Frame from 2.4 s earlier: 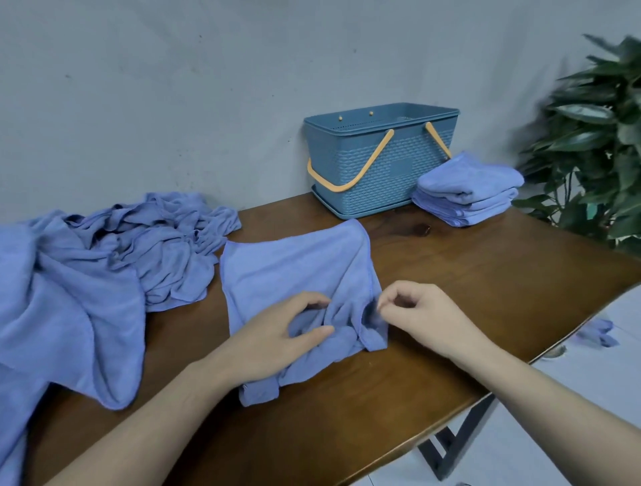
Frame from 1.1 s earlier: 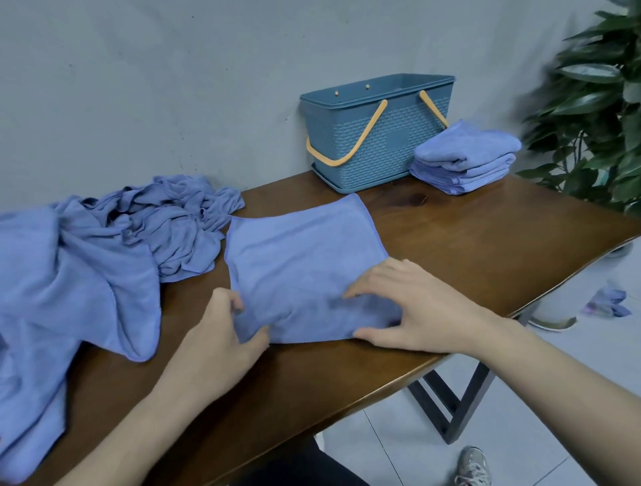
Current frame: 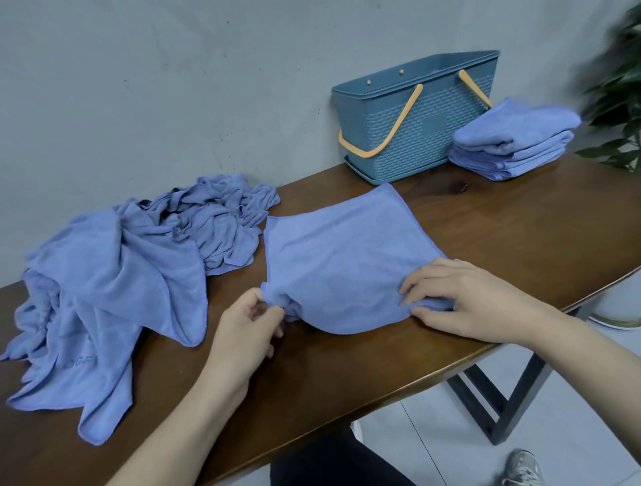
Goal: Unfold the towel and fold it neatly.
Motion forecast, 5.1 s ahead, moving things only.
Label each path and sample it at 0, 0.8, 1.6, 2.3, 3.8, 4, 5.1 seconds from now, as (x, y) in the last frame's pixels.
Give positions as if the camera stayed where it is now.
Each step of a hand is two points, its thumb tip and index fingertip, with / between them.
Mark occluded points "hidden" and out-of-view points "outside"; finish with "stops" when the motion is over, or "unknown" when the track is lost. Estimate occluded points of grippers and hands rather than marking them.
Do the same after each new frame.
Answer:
blue towel: (346, 263) (347, 280) (349, 273) (345, 276) (338, 243) (340, 251) (337, 251)
left hand: (279, 308)/(284, 306) (264, 335)/(245, 328) (257, 338)/(265, 336) (236, 329)/(268, 335) (240, 222)/(229, 213) (253, 225)/(237, 224) (268, 288)/(258, 272)
right hand: (414, 310)/(402, 308) (429, 322)/(415, 311) (468, 301)/(461, 305) (468, 295)/(464, 295) (418, 161)/(406, 156) (397, 175)/(386, 174) (413, 241)/(408, 228)

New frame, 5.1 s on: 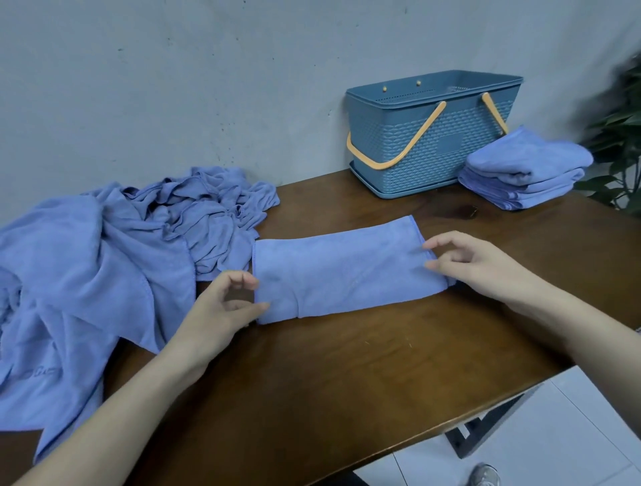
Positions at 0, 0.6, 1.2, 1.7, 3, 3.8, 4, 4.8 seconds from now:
blue towel: (346, 271) (348, 271) (347, 267) (349, 274) (313, 282) (299, 288) (298, 291) (305, 282)
left hand: (267, 305)/(258, 286) (273, 327)/(272, 307) (278, 315)/(285, 305) (317, 311)/(318, 316) (289, 256)/(307, 231) (269, 280)/(263, 247) (274, 286)/(265, 260) (289, 269)/(296, 224)
right hand: (427, 269)/(422, 254) (456, 292)/(445, 281) (456, 290)/(433, 280) (446, 267)/(447, 272) (362, 297)/(357, 271) (350, 308)/(331, 299) (336, 305)/(329, 297) (332, 274)/(322, 240)

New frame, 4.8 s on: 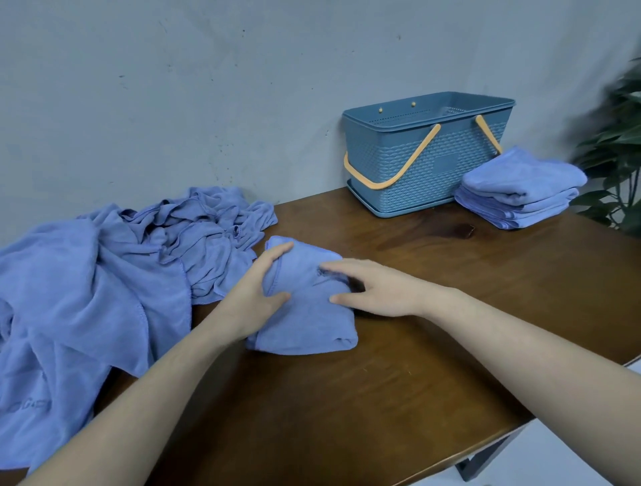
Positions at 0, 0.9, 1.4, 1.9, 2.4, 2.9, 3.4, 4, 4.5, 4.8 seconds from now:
blue towel: (303, 301) (429, 236) (505, 172) (499, 178) (499, 172) (507, 165) stops
blue towel: hidden hidden hidden hidden hidden hidden (222, 257) (211, 251) (289, 266) (303, 282)
left hand: (287, 292)/(294, 247) (408, 224)/(398, 206) (473, 163)/(494, 151) (495, 181)/(479, 170) (484, 180)/(476, 183) (382, 258)/(384, 256) (235, 292)/(225, 269) (224, 268)/(217, 258) (251, 279)/(249, 260) (257, 276)/(250, 265)
right hand: (331, 297)/(320, 262) (469, 195)/(461, 191) (544, 145)/(539, 135) (531, 159)/(529, 159) (544, 164)/(531, 152) (395, 240)/(381, 230) (266, 271)/(255, 258) (245, 260)/(250, 265) (325, 232)/(343, 249) (326, 258)/(334, 264)

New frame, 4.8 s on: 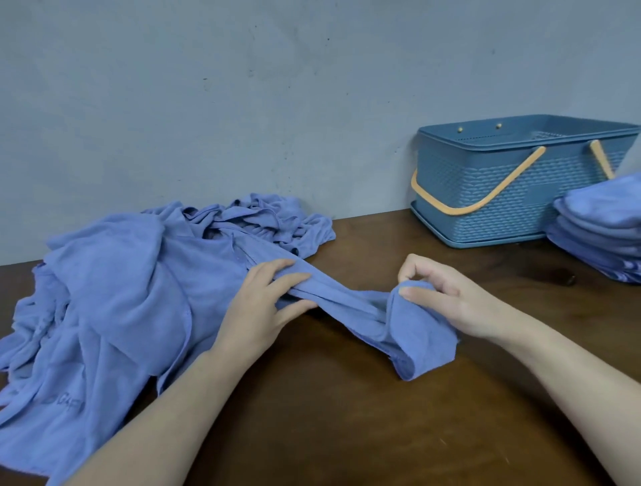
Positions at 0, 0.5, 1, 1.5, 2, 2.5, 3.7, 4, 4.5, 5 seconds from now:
blue towel: (366, 313) (428, 379) (449, 397) (473, 419) (465, 418) (447, 394) (424, 349) (426, 351) (434, 363) (405, 325)
left hand: (313, 297)/(305, 283) (368, 352)/(361, 346) (316, 289)/(303, 280) (394, 355)/(400, 342) (344, 310)/(347, 286) (306, 263)/(299, 279) (344, 249)/(338, 229) (355, 245)/(362, 239) (424, 352)/(414, 351) (367, 314)/(368, 301)
right hand: (400, 290)/(410, 297) (391, 328)/(371, 301) (425, 364)/(415, 368) (397, 328)/(380, 303) (413, 327)/(394, 287) (432, 262)/(423, 263) (418, 207)/(399, 203) (412, 237)/(397, 225) (443, 356)/(425, 335) (457, 408)/(437, 356)

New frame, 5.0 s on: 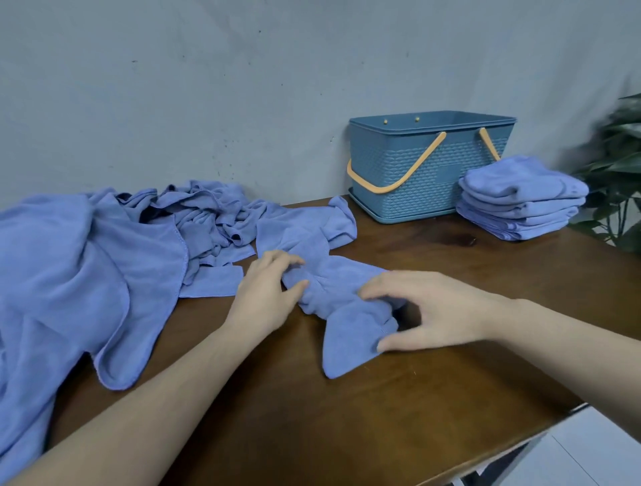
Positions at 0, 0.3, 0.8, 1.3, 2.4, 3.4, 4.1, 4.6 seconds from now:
blue towel: (335, 283) (327, 269) (330, 279) (319, 267) (340, 277) (342, 284) (334, 303) (335, 303)
left hand: (305, 279)/(305, 267) (346, 308)/(337, 274) (328, 264)/(305, 287) (295, 257)/(307, 257) (278, 236)/(285, 247) (263, 267)/(253, 224) (288, 299)/(304, 250) (300, 290)/(294, 235)
right hand: (374, 337)/(361, 302) (346, 269)/(365, 286) (349, 263)/(361, 256) (345, 257)/(355, 270) (406, 258)/(399, 262) (399, 258)/(392, 256) (378, 285)/(388, 295) (373, 278)/(371, 277)

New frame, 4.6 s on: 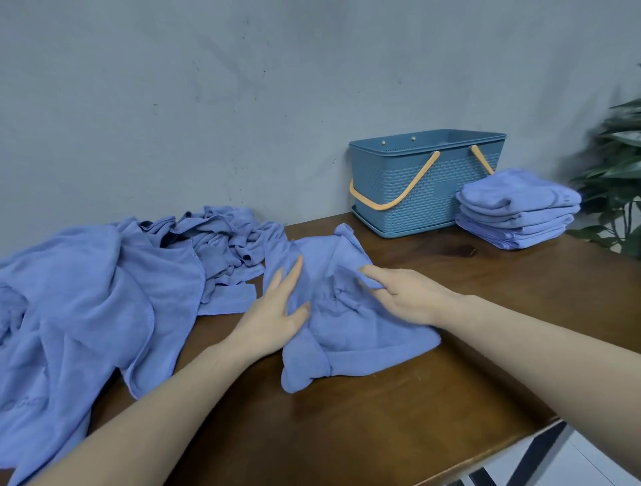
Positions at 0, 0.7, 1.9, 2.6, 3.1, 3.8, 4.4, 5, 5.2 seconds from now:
blue towel: (343, 316) (357, 320) (344, 296) (343, 287) (334, 285) (347, 304) (347, 323) (354, 314) (351, 309)
left hand: (310, 304)/(302, 253) (275, 277)/(276, 239) (267, 253)/(280, 229) (336, 326)/(298, 318) (280, 284)/(277, 305) (245, 310)/(268, 312) (247, 356)/(263, 359) (371, 344)/(369, 347) (377, 348)/(383, 327)
right hand: (377, 290)/(375, 290) (396, 255)/(388, 264) (387, 240)/(393, 249) (390, 294)/(421, 318) (370, 283)/(394, 298) (439, 302)/(433, 285) (453, 349)/(449, 352) (418, 293)/(423, 291) (415, 287)/(415, 279)

